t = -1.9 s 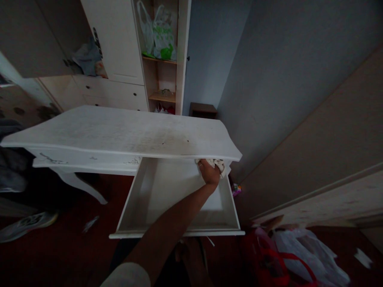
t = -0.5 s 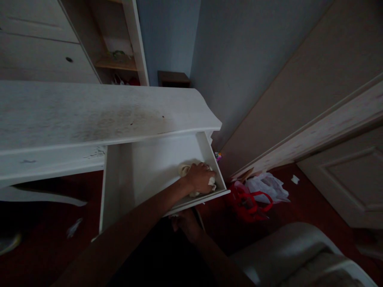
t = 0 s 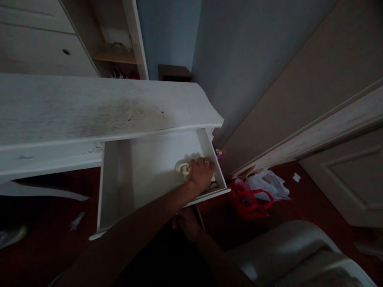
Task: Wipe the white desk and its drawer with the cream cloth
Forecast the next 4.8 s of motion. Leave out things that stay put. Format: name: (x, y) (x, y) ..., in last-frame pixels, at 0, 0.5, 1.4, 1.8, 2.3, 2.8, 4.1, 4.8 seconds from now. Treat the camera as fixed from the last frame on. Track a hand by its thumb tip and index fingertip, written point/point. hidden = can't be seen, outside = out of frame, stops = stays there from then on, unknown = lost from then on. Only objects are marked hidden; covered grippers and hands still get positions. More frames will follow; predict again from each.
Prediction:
cream cloth: (193, 173) (190, 170) (145, 193) (147, 194) (143, 186) (117, 177) (217, 177) (186, 165)
left hand: (210, 175)/(212, 169) (203, 174)/(205, 162) (144, 198)/(147, 185) (145, 196)/(147, 184) (137, 172)/(141, 159) (99, 168)/(101, 153) (219, 172)/(233, 167) (188, 152)/(189, 141)

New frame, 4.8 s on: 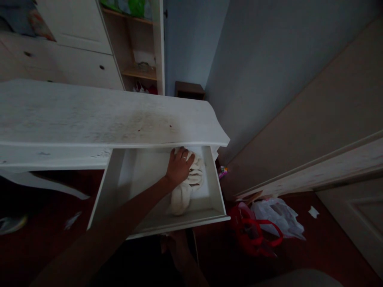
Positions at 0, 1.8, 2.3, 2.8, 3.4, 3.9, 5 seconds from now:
cream cloth: (187, 180) (202, 202) (188, 198) (139, 167) (136, 212) (107, 208) (150, 124)
left hand: (190, 167)/(194, 156) (209, 213)/(215, 209) (187, 203)/(197, 194) (139, 171)/(151, 166) (132, 220)/(145, 201) (101, 212)/(120, 175) unknown

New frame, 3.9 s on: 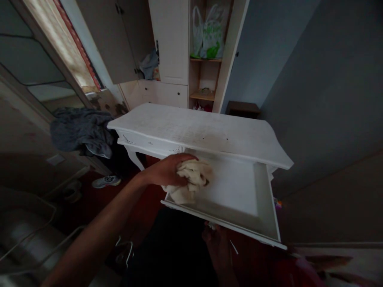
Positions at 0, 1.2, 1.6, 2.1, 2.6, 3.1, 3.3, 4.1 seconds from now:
cream cloth: (190, 179) (214, 133) stops
white desk drawer: (226, 195) (226, 195) (215, 186) (216, 178) (216, 163) (219, 157) stops
small white wad: (212, 226) (211, 226) (212, 223) (218, 204) (219, 172) (219, 160) (219, 160) (255, 142)
right hand: (214, 222)/(211, 222) (215, 221)/(207, 224) (217, 220)/(207, 225) (224, 200)/(214, 205) (225, 170)/(216, 173) (224, 158)/(213, 162) (223, 157)/(214, 163) (256, 144)/(259, 146)

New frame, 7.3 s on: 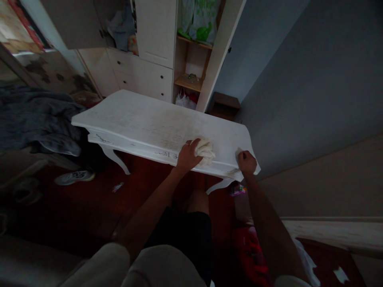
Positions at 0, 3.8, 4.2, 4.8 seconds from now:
cream cloth: (203, 151) hidden (234, 194) (191, 131)

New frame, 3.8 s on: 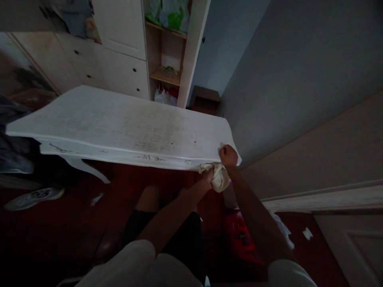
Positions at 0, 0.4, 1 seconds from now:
cream cloth: hidden (220, 188) (170, 131)

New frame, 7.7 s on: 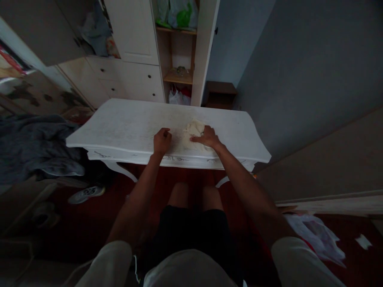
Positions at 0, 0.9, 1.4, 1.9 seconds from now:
cream cloth: (197, 136) (199, 173) (177, 171) hidden
right hand: (191, 138)/(201, 126) (202, 172)/(207, 164) (184, 165)/(188, 161) unknown

